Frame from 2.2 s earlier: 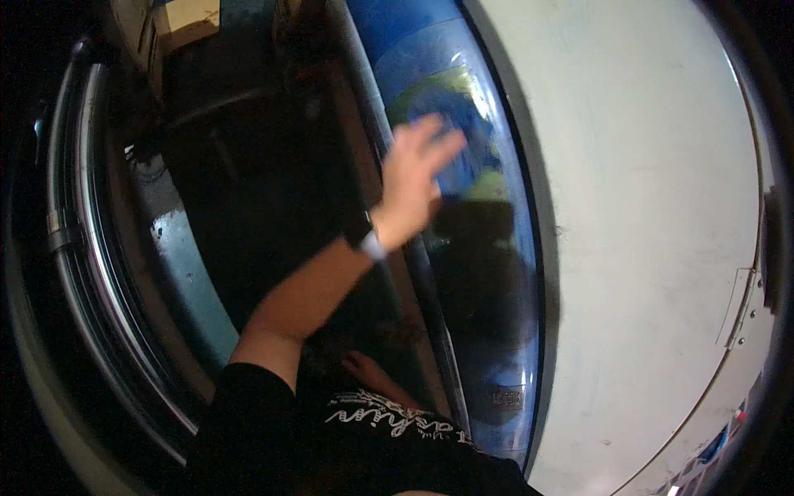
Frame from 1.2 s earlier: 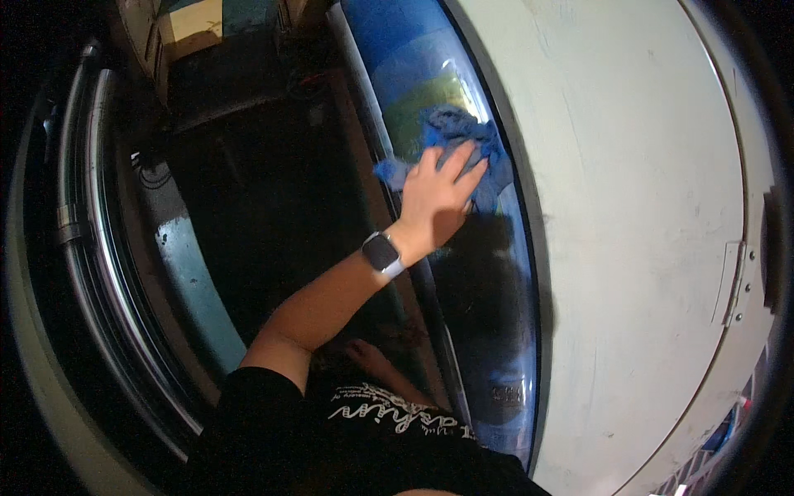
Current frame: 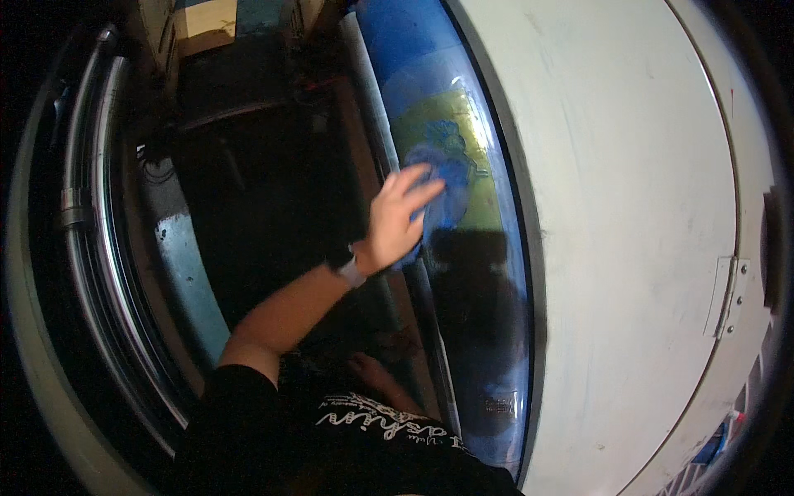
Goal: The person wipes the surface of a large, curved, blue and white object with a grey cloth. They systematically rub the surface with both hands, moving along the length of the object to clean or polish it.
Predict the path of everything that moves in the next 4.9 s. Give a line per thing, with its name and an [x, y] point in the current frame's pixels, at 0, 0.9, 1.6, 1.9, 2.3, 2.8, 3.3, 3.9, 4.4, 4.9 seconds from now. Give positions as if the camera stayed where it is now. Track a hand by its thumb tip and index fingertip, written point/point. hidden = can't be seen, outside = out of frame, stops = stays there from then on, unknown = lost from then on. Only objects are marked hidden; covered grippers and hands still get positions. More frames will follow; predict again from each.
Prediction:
blue-grey cloth: [434, 196] [417, 182] [403, 104] [428, 228] [415, 180] [397, 193] [394, 177] [422, 218] [415, 237] [369, 270]
left hand: [422, 207]/[440, 183] [409, 204]/[425, 174] [406, 116]/[398, 84] [425, 256]/[438, 231] [417, 206]/[426, 176] [401, 219]/[402, 193] [397, 201]/[398, 177] [420, 253]/[429, 220] [418, 271]/[426, 239] [354, 235]/[371, 243]
right hand: [350, 362]/[350, 358] [358, 361]/[358, 353] [355, 359]/[355, 353] [351, 377]/[350, 369] [362, 370]/[360, 363] [362, 373]/[361, 369] [364, 371]/[360, 367] [354, 372]/[353, 367] [339, 364]/[339, 359] [378, 325]/[380, 317]

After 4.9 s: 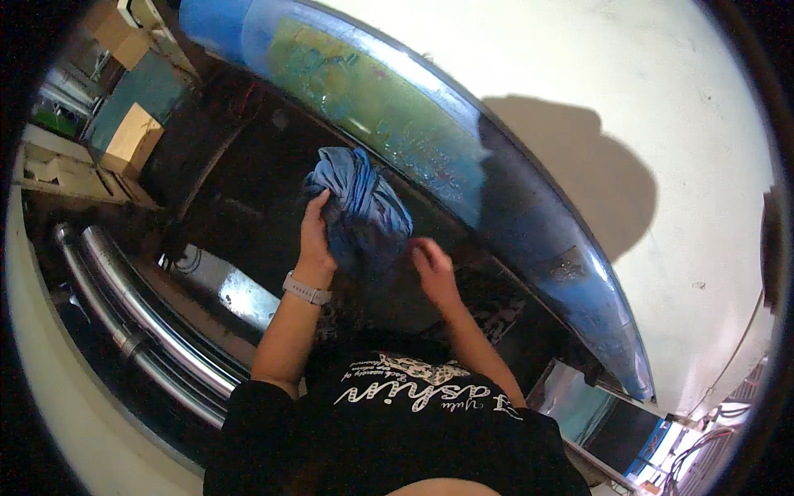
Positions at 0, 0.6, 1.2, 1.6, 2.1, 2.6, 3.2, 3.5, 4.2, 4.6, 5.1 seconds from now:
blue-grey cloth: [360, 208] [359, 202] [371, 235] [354, 236] [359, 241] [394, 257] [338, 247] [369, 244] [367, 242] [376, 240] [361, 232]
left hand: [323, 190]/[346, 184] [310, 202]/[334, 191] [331, 225]/[348, 209] [297, 230]/[309, 215] [323, 252]/[305, 216] [364, 280]/[368, 249] [288, 257]/[292, 245] [353, 227]/[354, 222] [349, 240]/[342, 222] [343, 231]/[353, 228] [321, 201]/[345, 200]
right hand: [412, 251]/[412, 242] [412, 221]/[418, 218] [416, 207]/[415, 204] [403, 225]/[409, 224] [414, 233]/[413, 233] [419, 234]/[424, 228] [374, 248]/[386, 213] [377, 268]/[376, 236] [386, 242]/[384, 222] [405, 245]/[399, 231] [398, 235]/[401, 226]

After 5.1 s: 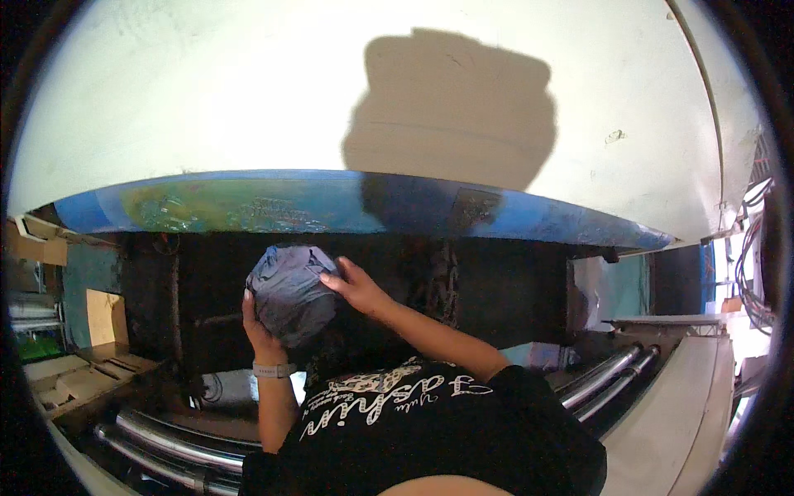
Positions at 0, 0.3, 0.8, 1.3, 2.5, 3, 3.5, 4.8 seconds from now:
blue-grey cloth: [293, 294] [289, 302] [291, 299] [299, 301] [332, 286] [335, 286] [342, 278] [336, 290]
left hand: [244, 294]/[264, 279] [234, 293]/[264, 275] [241, 297]/[261, 282] [252, 300]/[272, 287] [284, 277]/[306, 267] [287, 279]/[305, 271] [305, 297]/[303, 289] [314, 311]/[314, 287]
right hand: [322, 276]/[326, 264] [329, 293]/[313, 271] [315, 300]/[303, 273] [319, 303]/[312, 275] [357, 292]/[350, 264] [358, 292]/[351, 265] [363, 288]/[361, 263] [360, 287]/[353, 275]

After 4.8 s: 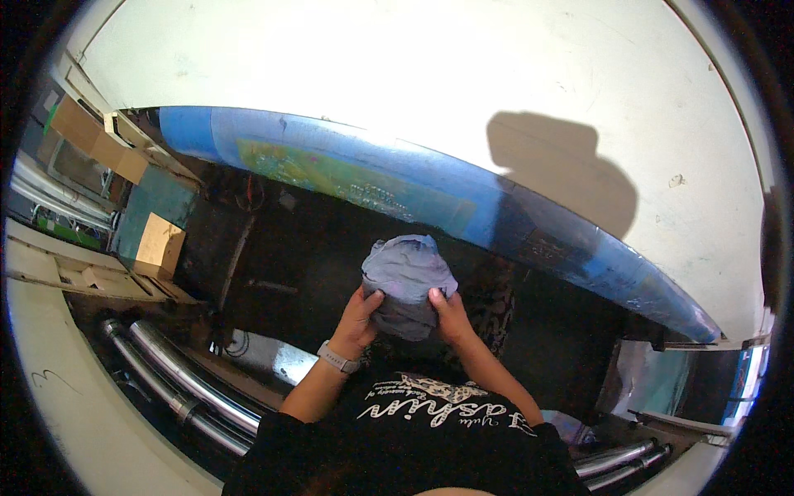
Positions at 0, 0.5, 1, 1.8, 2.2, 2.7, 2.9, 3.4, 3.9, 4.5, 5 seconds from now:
blue-grey cloth: [407, 284] [384, 279] [263, 209] [306, 155] [385, 184] [408, 196] [284, 150] [296, 158] [337, 164] [301, 161] [366, 185]
left hand: [382, 293]/[387, 274] [344, 287]/[385, 272] [280, 223]/[269, 202] [315, 172]/[309, 137] [380, 205]/[401, 175] [406, 216]/[427, 185] [296, 180]/[295, 142] [300, 175]/[306, 144] [326, 182]/[341, 151] [311, 175]/[324, 142] [344, 197]/[367, 173]
right hand: [429, 288]/[425, 278] [411, 265]/[402, 263] [417, 286]/[421, 269] [407, 312]/[405, 304] [405, 308]/[402, 299] [409, 313]/[405, 305] [420, 313]/[416, 307] [418, 308]/[414, 301] [416, 310]/[413, 302] [410, 317]/[408, 308] [399, 312]/[398, 304]

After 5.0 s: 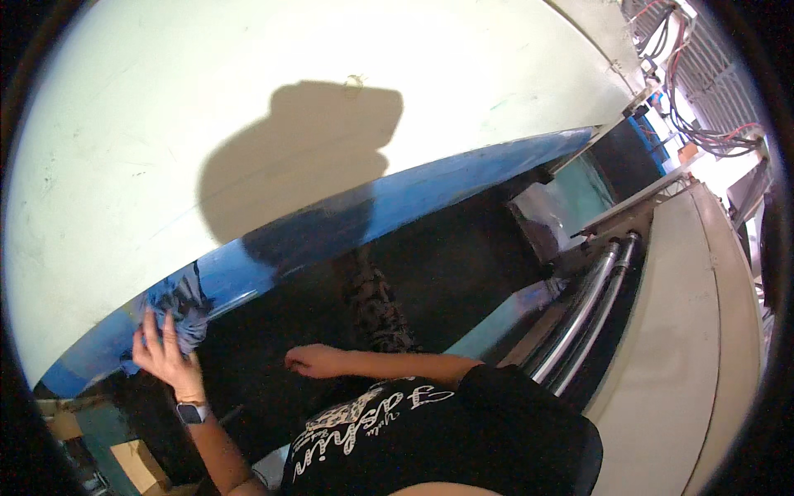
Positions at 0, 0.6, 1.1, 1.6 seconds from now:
blue-grey cloth: [174, 316] [217, 312] [211, 381] [235, 438]
left hand: [172, 337]/[164, 310] [221, 325]/[217, 303] [211, 381]/[210, 374] [249, 441]/[245, 432]
right hand: [297, 371]/[291, 364] [309, 372]/[303, 368] [324, 365]/[319, 363] [313, 368]/[312, 371]

